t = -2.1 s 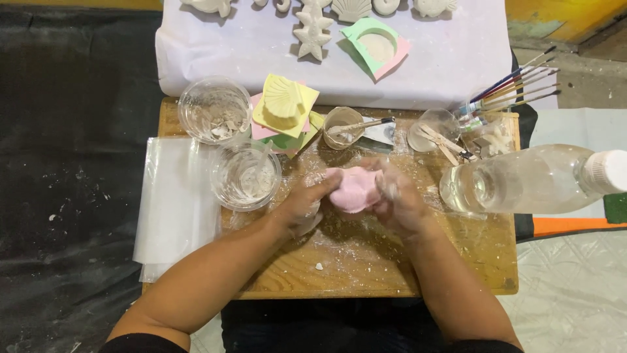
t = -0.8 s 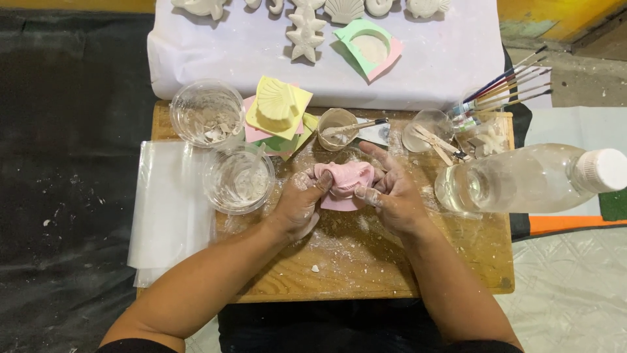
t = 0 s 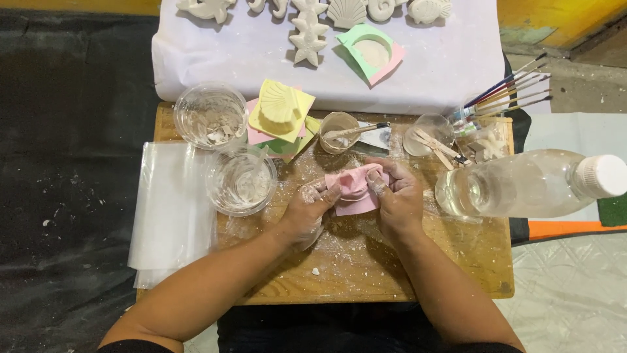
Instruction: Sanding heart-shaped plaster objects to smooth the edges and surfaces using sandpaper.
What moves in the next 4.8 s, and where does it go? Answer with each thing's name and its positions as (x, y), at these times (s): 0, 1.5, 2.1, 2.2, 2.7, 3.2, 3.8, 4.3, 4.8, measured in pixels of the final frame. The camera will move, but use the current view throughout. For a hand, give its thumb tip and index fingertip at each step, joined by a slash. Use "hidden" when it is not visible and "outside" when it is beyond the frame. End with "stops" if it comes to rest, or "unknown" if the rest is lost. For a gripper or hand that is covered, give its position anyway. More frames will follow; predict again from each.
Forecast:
left hand: (334, 193)/(343, 188) (334, 191)/(333, 189) (323, 174)/(341, 173) (326, 179)/(337, 174) (326, 177)/(333, 170) (329, 188)/(338, 186) (344, 206)/(341, 198) (343, 197)/(326, 207) (332, 199)/(323, 192)
right hand: (369, 173)/(371, 160) (348, 197)/(356, 167) (373, 179)/(366, 174) (368, 181)/(361, 174) (356, 196)/(352, 171) (349, 202)/(359, 177) (368, 211)/(361, 181) (375, 192)/(378, 168) (374, 194)/(375, 157)

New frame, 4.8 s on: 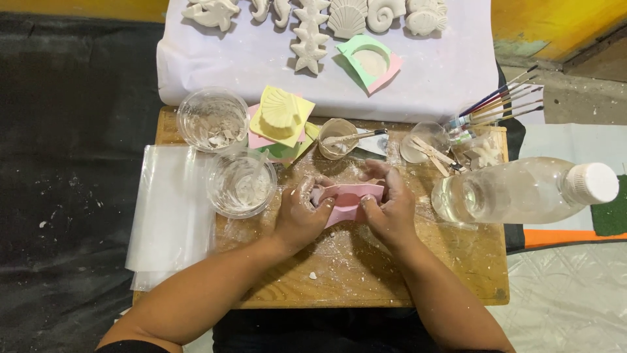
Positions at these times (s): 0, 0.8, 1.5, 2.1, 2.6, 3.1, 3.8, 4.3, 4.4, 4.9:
pink silicone fish mold: (349, 201) (345, 203) (363, 184) (260, 58) (226, 65) (232, 58) stops
yellow silicone scallop mold: (281, 114) (281, 114) (281, 114) (281, 114) (281, 114) (275, 109) (220, 26) (247, 69) stops
pink silicone starfish mold: (260, 137) (260, 137) (260, 137) (260, 137) (260, 137) (260, 137) (260, 137) (260, 137) (260, 137) (271, 75)
left hand: (328, 204)/(319, 198) (320, 182)/(335, 188) (323, 180)/(325, 210) (330, 187)/(330, 186) (330, 193)/(328, 195) (328, 192)/(323, 206) (316, 182)/(318, 187) (314, 183)/(314, 189) (316, 183)/(316, 189) (315, 190)/(316, 191)
right hand: (370, 200)/(370, 164) (376, 179)/(367, 191) (394, 172)/(392, 175) (282, 47)/(283, 47) (248, 51)/(255, 39) (267, 136)/(258, 97) (219, 26)/(242, 23) (257, 57)/(257, 53) (277, 101)/(260, 84) (302, 74)/(286, 73)

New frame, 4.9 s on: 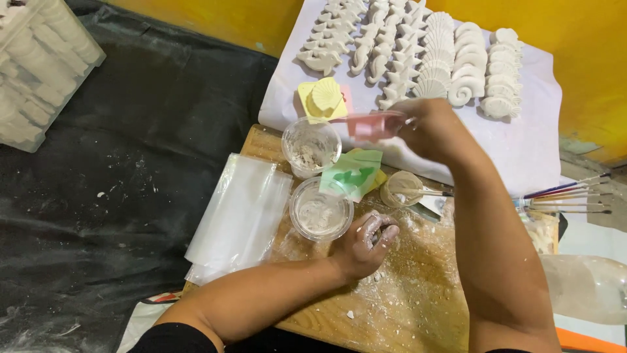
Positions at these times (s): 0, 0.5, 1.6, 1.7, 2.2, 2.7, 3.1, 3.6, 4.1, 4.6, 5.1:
pink silicone starfish mold: (372, 124) (328, 93) (320, 90) stops
green and pink mold with plaster: (450, 129) (450, 129) (450, 129) (450, 129) (450, 129) (449, 130) (473, 131) (453, 147) (466, 136) (475, 137) (475, 137)
left hand: (387, 232)/(385, 233) (389, 228)/(381, 235) (382, 222)/(387, 228) (382, 213)/(388, 215) (386, 217)/(372, 207) (387, 216)/(388, 210) (391, 216)/(393, 210) (387, 220)/(382, 216) (389, 216)/(387, 215) (391, 232)/(389, 231) (392, 229)/(399, 234)
right hand: (398, 128)/(384, 124) (346, 91)/(348, 88) (433, 173)/(430, 168) (446, 179)/(436, 171) (483, 144)/(486, 141) (466, 128)/(464, 133) (500, 136)/(492, 141) (484, 151)/(479, 158) (494, 126)/(493, 125) (491, 185)/(487, 202) (422, 243)/(426, 241)

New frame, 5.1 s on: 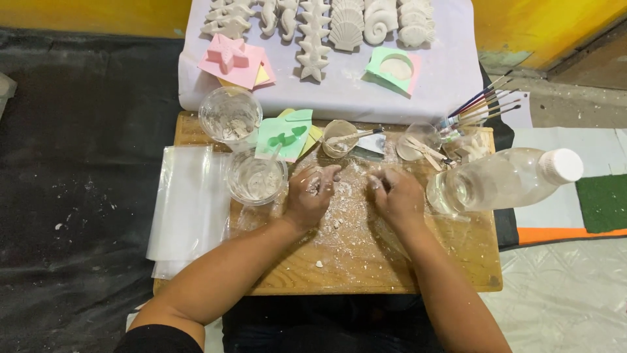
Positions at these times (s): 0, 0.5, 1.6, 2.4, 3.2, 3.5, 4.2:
plaster-coated brush with black tip: (355, 135) (355, 130) (354, 120) stops
left hand: (330, 176)/(338, 179) (336, 170)/(334, 157) (387, 176)/(384, 162) (367, 244)/(365, 234) (403, 195)/(380, 162) (403, 195)/(399, 173) (377, 190)/(382, 173)
right hand: (372, 184)/(375, 181) (355, 182)/(352, 161) (379, 178)/(363, 168) (347, 206)/(346, 192) (361, 216)/(365, 176) (400, 172)/(428, 139) (411, 159)/(399, 166)

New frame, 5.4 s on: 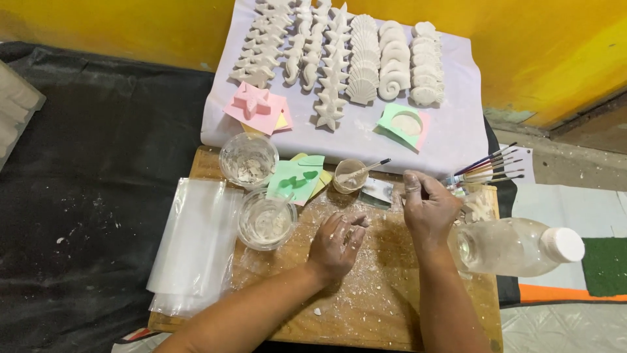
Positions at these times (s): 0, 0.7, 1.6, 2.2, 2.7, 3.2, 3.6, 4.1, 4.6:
white plaster spiral shell: (392, 86) (392, 86) (392, 86) (393, 90) (397, 78) (397, 223) (366, 229) (351, 216) (347, 215)
folded gray sandpaper: (376, 192) (376, 192) (376, 192) (376, 192) (376, 192) (376, 192) (376, 192) (374, 194) (388, 209)
left hand: (360, 230)/(362, 220) (361, 228)/(363, 218) (362, 229)/(359, 221) (362, 228)/(363, 219) (361, 227)/(362, 218) (360, 235)/(359, 225) (348, 219)/(368, 225) (332, 216)/(347, 217) (347, 224)/(347, 215)
right hand: (410, 173)/(409, 171) (406, 166)/(403, 163) (413, 51)/(428, 81) (403, 94)/(400, 77) (403, 82)/(410, 68) (396, 222)/(404, 210) (370, 243)/(371, 244) (373, 214)/(383, 196) (417, 211)/(411, 214)

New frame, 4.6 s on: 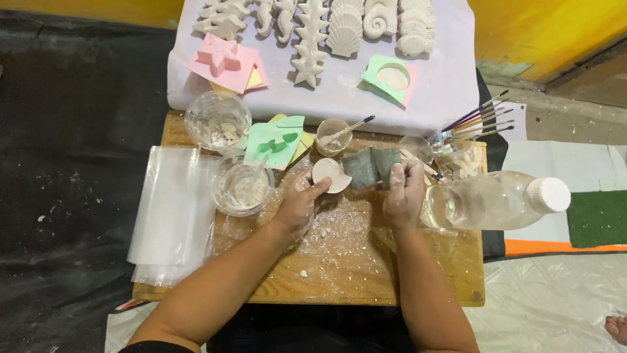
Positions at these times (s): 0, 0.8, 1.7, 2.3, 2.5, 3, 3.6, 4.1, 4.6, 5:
folded gray sandpaper: (372, 167) (381, 175) (383, 188) (390, 174) (385, 173) (371, 177) (359, 186) (373, 178) (351, 192) (374, 177)
left hand: (328, 184)/(329, 175) (326, 190)/(326, 175) (319, 193)/(312, 180) (325, 187)/(322, 170) (321, 185)/(324, 172) (312, 174)/(320, 163) (314, 177)/(326, 168) (308, 172)/(321, 162) (310, 175)/(326, 166) (310, 176)/(327, 167)
right hand: (400, 166)/(395, 169) (382, 172)/(405, 150) (366, 194)/(377, 183) (382, 171)/(386, 177) (376, 170)/(381, 174) (365, 180)/(367, 185) (349, 190)/(367, 202) (365, 184)/(372, 190) (339, 199)/(355, 207) (360, 179)/(373, 192)

